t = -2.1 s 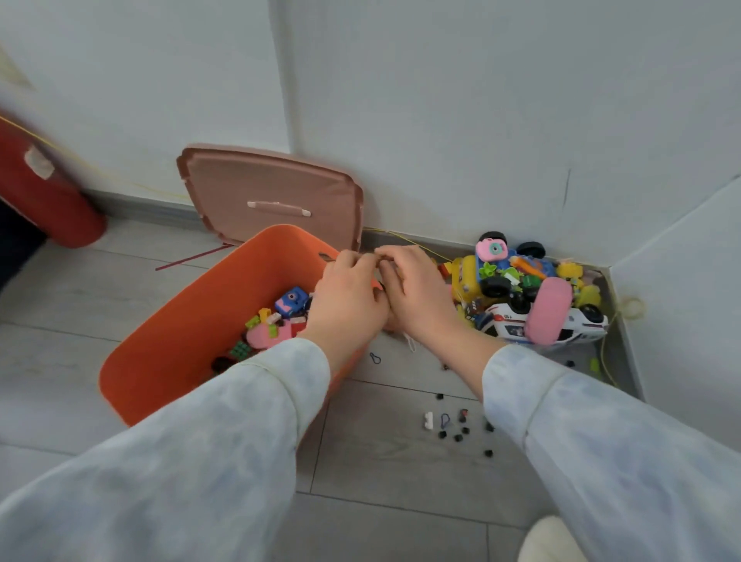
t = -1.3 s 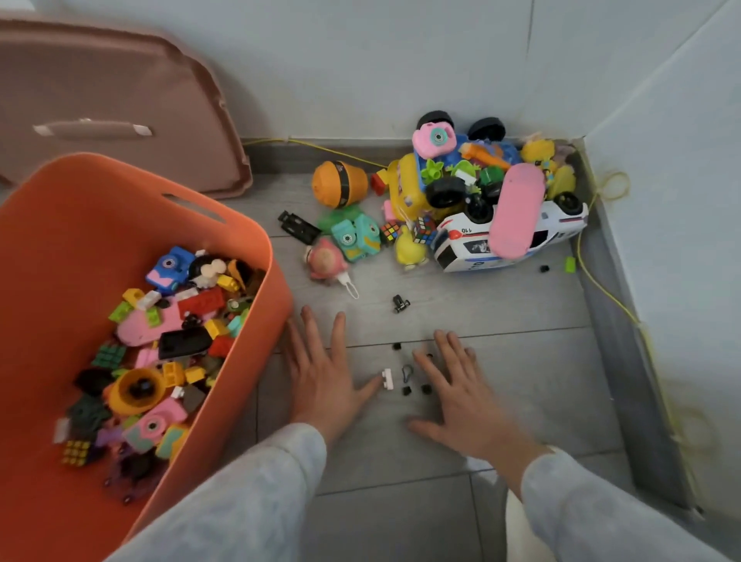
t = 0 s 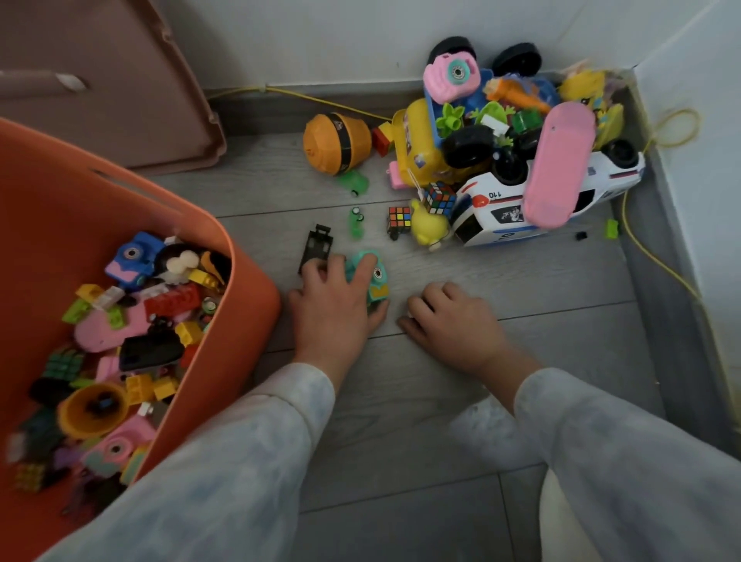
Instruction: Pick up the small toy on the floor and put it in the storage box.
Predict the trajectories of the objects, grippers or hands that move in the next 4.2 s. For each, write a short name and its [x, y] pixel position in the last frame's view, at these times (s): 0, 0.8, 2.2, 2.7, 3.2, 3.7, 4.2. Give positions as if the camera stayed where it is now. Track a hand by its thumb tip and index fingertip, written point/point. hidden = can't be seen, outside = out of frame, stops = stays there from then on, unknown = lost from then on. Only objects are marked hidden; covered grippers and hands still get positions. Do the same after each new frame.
teal toy camera: [370, 278] [370, 333] hidden hidden hidden hidden hidden
small black toy piece: [316, 248] [335, 302] hidden hidden hidden hidden hidden
bunch of tiny white and black pieces: hidden [419, 321] outside outside hidden hidden hidden
left hand: [385, 301]/[364, 262] [372, 348]/[360, 296] outside outside outside outside [110, 193]/[52, 31]
right hand: [405, 312]/[425, 308] [419, 323]/[414, 312] outside outside outside outside [199, 148]/[154, 60]

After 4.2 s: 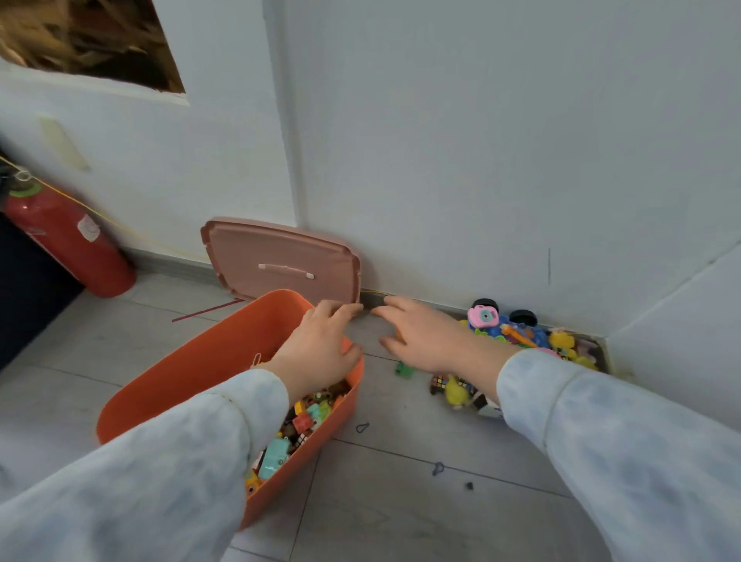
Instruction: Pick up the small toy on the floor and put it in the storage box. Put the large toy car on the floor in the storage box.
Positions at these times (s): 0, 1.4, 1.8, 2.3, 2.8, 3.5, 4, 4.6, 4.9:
yellow and blue dump truck: [509, 330] [509, 330] [509, 330] [509, 330] [508, 353] [474, 374] [431, 400] [422, 406] [422, 406]
pink toy camera: [483, 315] [483, 315] [477, 319] [473, 326] [466, 324] [441, 328] [378, 366] [401, 377] [401, 377]
pink oblong case: hidden [565, 379] [566, 385] [577, 394] [589, 396] [616, 408] [596, 405] stops
orange toy carrot: [518, 336] hidden hidden [528, 348] [514, 348] [487, 356] [433, 362] [417, 324] [325, 334]
yellow animal figure: [562, 341] [562, 341] [555, 336] [548, 341] [565, 341] [552, 316] [498, 321] [449, 300] [374, 317]
left hand: [357, 341]/[359, 300] [526, 367]/[529, 325] [525, 369]/[529, 330] [529, 376]/[523, 342] [499, 355]/[513, 343] [470, 362]/[492, 349] [418, 375]/[430, 353] [409, 332]/[411, 314] [327, 340]/[322, 321]
right hand: [381, 335]/[375, 306] [533, 367]/[535, 338] [533, 368]/[542, 341] [530, 381]/[536, 350] [552, 372]/[559, 350] [545, 354]/[545, 332] [496, 366]/[491, 338] [451, 329]/[438, 313] [380, 340]/[364, 297]

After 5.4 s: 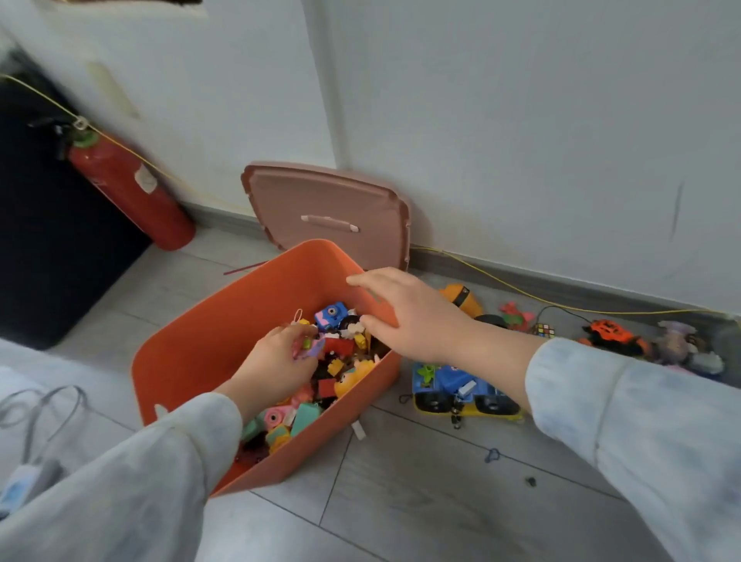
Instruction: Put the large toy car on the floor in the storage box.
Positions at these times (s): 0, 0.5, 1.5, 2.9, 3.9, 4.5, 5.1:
yellow and blue dump truck: [463, 390] [473, 373] [535, 312] [479, 266] [259, 346] [279, 403] [287, 381]
left hand: [315, 350]/[317, 328] [434, 295]/[454, 267] [503, 275]/[484, 294] [413, 231]/[417, 239] [222, 331]/[212, 334] [246, 391]/[244, 376] [314, 308]/[301, 274]
right hand: [363, 313]/[349, 274] [487, 356]/[502, 333] [597, 341]/[584, 317] [526, 319]/[533, 224] [290, 308]/[295, 296] [307, 348]/[292, 329] [336, 302]/[337, 258]

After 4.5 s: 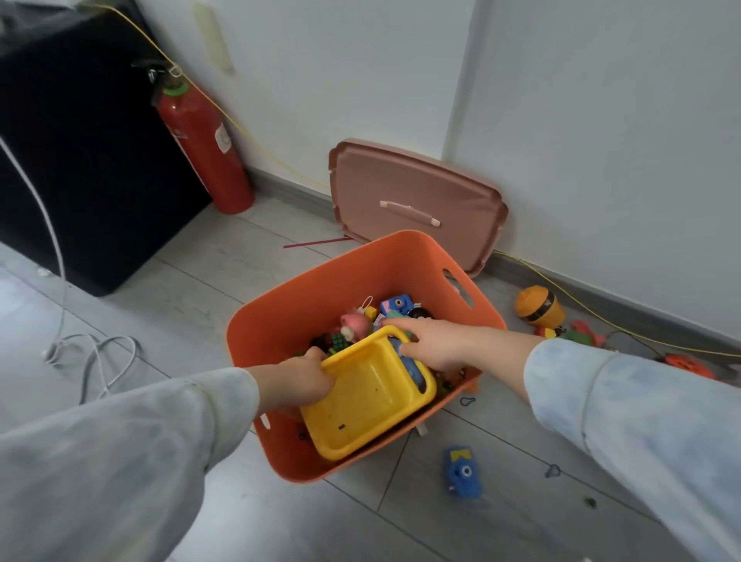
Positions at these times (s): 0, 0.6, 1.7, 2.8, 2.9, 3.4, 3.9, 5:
yellow and blue dump truck: [368, 392] [359, 380] stops
white toy police car: hidden hidden [647, 446] [632, 369] [630, 348] [493, 241] [362, 276] [330, 319]
left hand: [332, 374]/[321, 357] [424, 304]/[405, 265] [690, 481]/[685, 407] [671, 418]/[693, 346] [674, 402]/[693, 325] [526, 296]/[538, 192] [346, 333]/[337, 247] [324, 336]/[326, 295]
right hand: [399, 341]/[379, 318] [454, 302]/[454, 256] [719, 503]/[698, 400] [730, 435]/outside [727, 407]/outside [596, 278]/[623, 187] [405, 291]/[408, 214] [392, 305]/[379, 264]

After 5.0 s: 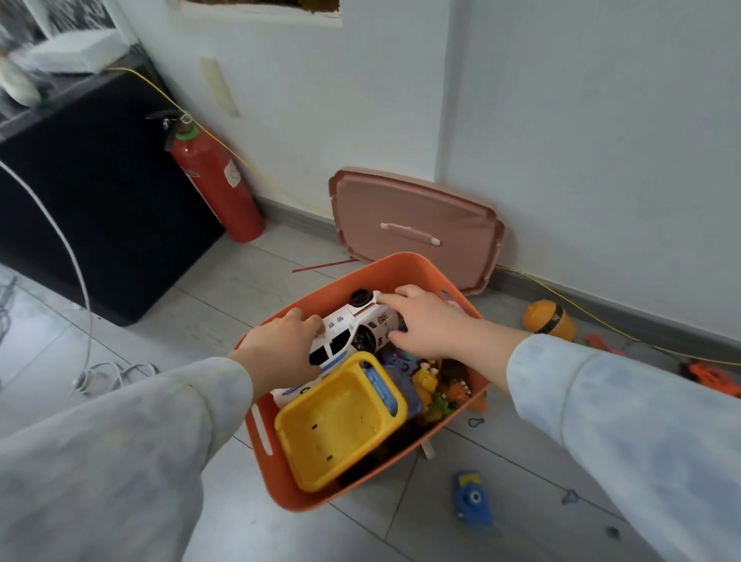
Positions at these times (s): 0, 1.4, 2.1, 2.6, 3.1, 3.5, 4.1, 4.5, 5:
white toy police car: [342, 340] [283, 338] stops
orange and black monster truck: [712, 378] [712, 378] [672, 378] [661, 384] [596, 286] [480, 263] [445, 312] [425, 341] [425, 341]
flat pink plastic toy: [599, 380] [599, 380] [598, 378] [583, 391] [581, 309] [447, 289] hidden hidden hidden
left hand: [325, 362]/[326, 321] [633, 429]/[614, 365] [610, 434]/[606, 381] [587, 411]/[590, 394] [586, 335]/[599, 312] [466, 312]/[465, 281] [458, 314]/[464, 265] [596, 333]/[596, 290] [550, 434]/[536, 369]
right hand: [390, 328]/[377, 288] [674, 411]/[691, 361] [647, 419]/[656, 360] [655, 413]/[659, 358] [591, 305]/[614, 257] [485, 299]/[508, 229] [492, 327]/[505, 259] [592, 333]/[616, 290] [576, 380]/[600, 325]

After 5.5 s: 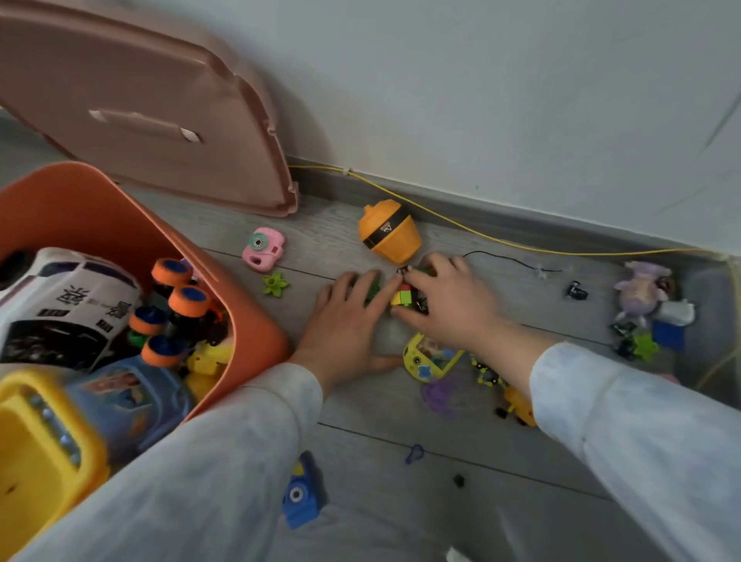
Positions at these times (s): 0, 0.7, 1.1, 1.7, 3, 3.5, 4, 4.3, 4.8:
pink toy camera: [263, 248] [263, 248] [263, 248] [263, 248] [263, 248] [263, 248] [263, 248] [279, 248] [344, 313]
yellow handheld water game: [432, 356] [433, 414] [449, 384] [212, 310] hidden hidden hidden hidden hidden
red, yellow and green block toy: [404, 298] [398, 335] [420, 262] [246, 80] [108, 362] stops
orange mixer drum with black stripe: [389, 231] [389, 231] [381, 254] [370, 300] [382, 344] stops
left hand: [406, 359]/[395, 272] [355, 372]/[351, 363] [371, 351]/[363, 348] [79, 321]/[42, 295] [235, 269]/[251, 224] [373, 306]/[358, 256] [331, 283]/[283, 232] [337, 283]/[311, 253] [344, 362]/[347, 328]
right hand: [392, 307]/[402, 274] [402, 360]/[395, 323] [418, 299]/[425, 253] [186, 118]/[217, 47] [369, 228]/[359, 237] [421, 333]/[451, 284] [395, 391]/[418, 289] [401, 383]/[405, 298] [418, 361]/[426, 339]

